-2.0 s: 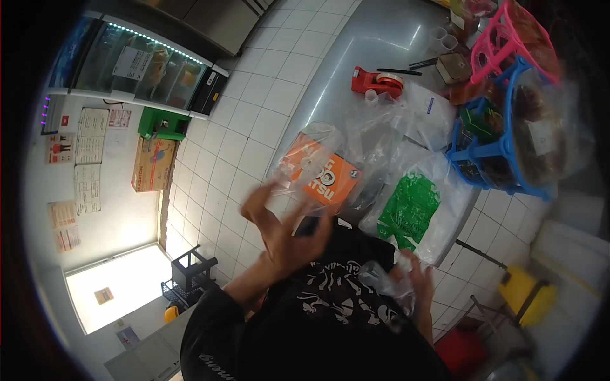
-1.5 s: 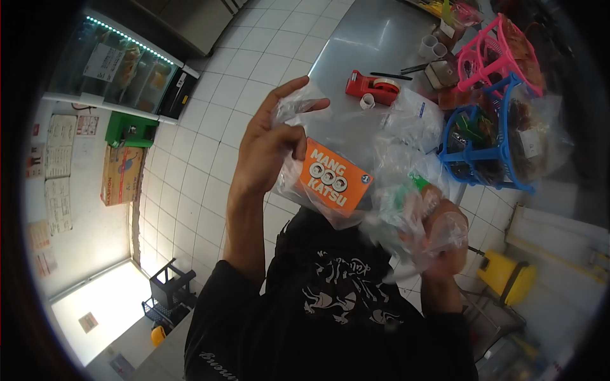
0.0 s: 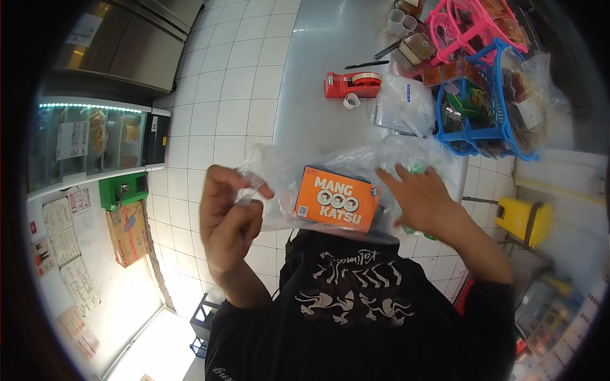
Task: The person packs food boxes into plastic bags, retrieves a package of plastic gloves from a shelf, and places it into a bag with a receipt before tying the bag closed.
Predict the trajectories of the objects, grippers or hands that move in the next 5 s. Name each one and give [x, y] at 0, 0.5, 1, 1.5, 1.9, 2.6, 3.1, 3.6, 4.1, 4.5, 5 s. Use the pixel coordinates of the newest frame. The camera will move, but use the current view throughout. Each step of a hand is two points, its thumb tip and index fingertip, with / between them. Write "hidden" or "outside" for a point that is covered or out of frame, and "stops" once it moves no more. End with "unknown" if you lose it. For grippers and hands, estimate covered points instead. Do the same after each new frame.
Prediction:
clear plastic carrier bag: [319, 181] [312, 192] [342, 213] [342, 213] [342, 213] [342, 213] [342, 188] [330, 192] [323, 195] [358, 175] [348, 179]
white paper receipt: [352, 101] [352, 101] [428, 140] [444, 261] [429, 289] [443, 247] [480, 219] [324, 193] [328, 201] [318, 184] [331, 194]
left hand: [253, 204]/[248, 175] [210, 230]/[205, 177] [367, 291]/[341, 205] [437, 246]/[439, 201] [379, 315]/[182, 196] [429, 277]/[491, 248] [294, 177]/[292, 160] [351, 256]/[348, 204] [303, 255]/[292, 208] [321, 220]/[295, 191] [325, 205]/[305, 190]
right hand: [399, 212]/[386, 168] [361, 111]/[370, 103] [407, 167]/[399, 137] [449, 280]/[469, 269] [468, 284]/[472, 265] [436, 243]/[439, 224] [480, 208]/[464, 197] [304, 190]/[311, 186] [315, 199]/[330, 186] [326, 180]/[338, 170] [364, 207]/[369, 173]

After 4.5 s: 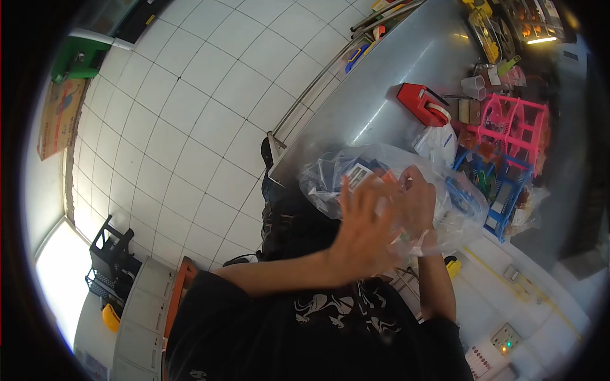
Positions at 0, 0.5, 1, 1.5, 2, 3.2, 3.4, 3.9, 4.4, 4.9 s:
clear plastic carrier bag: [391, 186] [366, 178] [368, 176] [372, 174] [379, 173] [382, 206] [382, 208] [355, 184] [363, 188] [371, 188]
stack of orange Mang Katsu food boxes: [357, 181] [357, 181] [357, 181] [357, 181] [357, 181] [357, 181] [357, 181] [357, 181] [357, 181] [372, 196]
white paper receipt: [362, 179] [369, 194] [369, 194] [369, 194] [369, 194] [369, 194] [369, 194] [369, 194] hidden hidden
left hand: [400, 234]/[406, 202] [373, 209]/[369, 187] [370, 209]/[364, 187] [370, 212]/[364, 190] [359, 215]/[364, 196] [457, 321]/[496, 293] [411, 258]/[452, 221] [396, 238]/[414, 224] [407, 243]/[433, 221] [403, 223]/[406, 216]
right hand: [385, 185]/[396, 180] [398, 222]/[411, 195] [419, 259]/[435, 229] [434, 219]/[426, 214] [419, 222]/[411, 212] [447, 275]/[474, 263] [451, 280]/[470, 278] [400, 249]/[442, 223] [446, 232]/[441, 221] [405, 211]/[416, 193]

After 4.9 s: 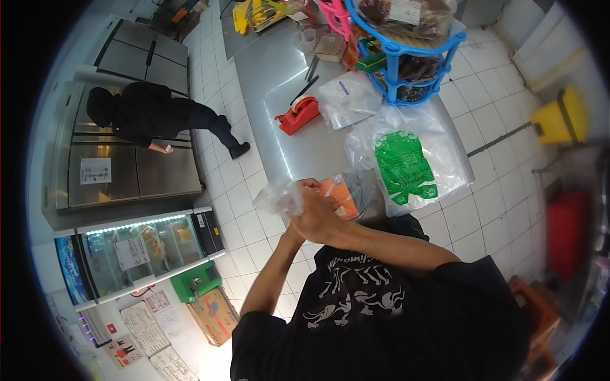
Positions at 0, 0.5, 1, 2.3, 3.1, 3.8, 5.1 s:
clear plastic carrier bag: [329, 195] [338, 204] [227, 211] [279, 188] [286, 195] [298, 195] [300, 205]
stack of orange Mang Katsu food boxes: [340, 196] [337, 202] [249, 210] [311, 186] [299, 189] stops
left hand: [337, 198]/[327, 194] [328, 194]/[321, 204] [133, 182]/[157, 207] [300, 203]/[295, 200] [292, 211]/[290, 195] [297, 218]/[299, 200] [304, 209]/[302, 204]
right hand: [284, 208]/[284, 191] [280, 242]/[284, 225] [319, 197]/[329, 177] [270, 195]/[277, 170] [304, 121]/[305, 111] [361, 105]/[361, 97] [350, 120]/[353, 119]

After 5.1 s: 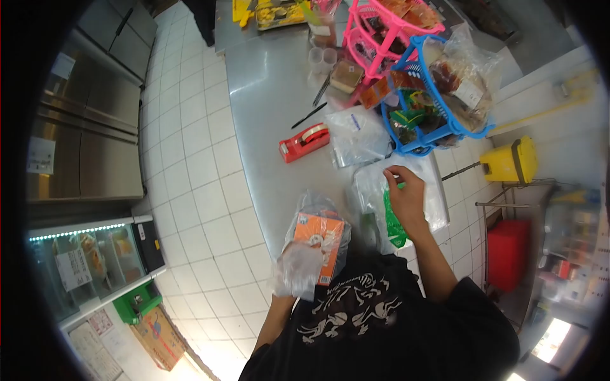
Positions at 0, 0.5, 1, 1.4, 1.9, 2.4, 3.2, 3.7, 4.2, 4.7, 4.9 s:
clear plastic carrier bag: [312, 248] [315, 245] [325, 241] [323, 241] [323, 246] [313, 247] [307, 244] [310, 238] stops
thin white cable tie: [393, 178] [337, 272] [328, 252] [326, 252] [324, 253] [322, 253] [326, 253] stops
left hand: [317, 252]/[314, 247] [321, 244]/[306, 248] [323, 246]/[316, 246] [322, 251]/[315, 248] [324, 250]/[319, 246] [312, 245]/[304, 242] [320, 256]/[318, 254] [328, 262]/[318, 248] stops
right hand: [388, 172]/[388, 171] [346, 264]/[351, 261] [326, 258]/[334, 256] [322, 257]/[326, 255] [327, 259]/[329, 253] [328, 255]/[329, 249] [332, 252]/[330, 246] [330, 253]/[330, 241] [330, 256]/[327, 250] stops

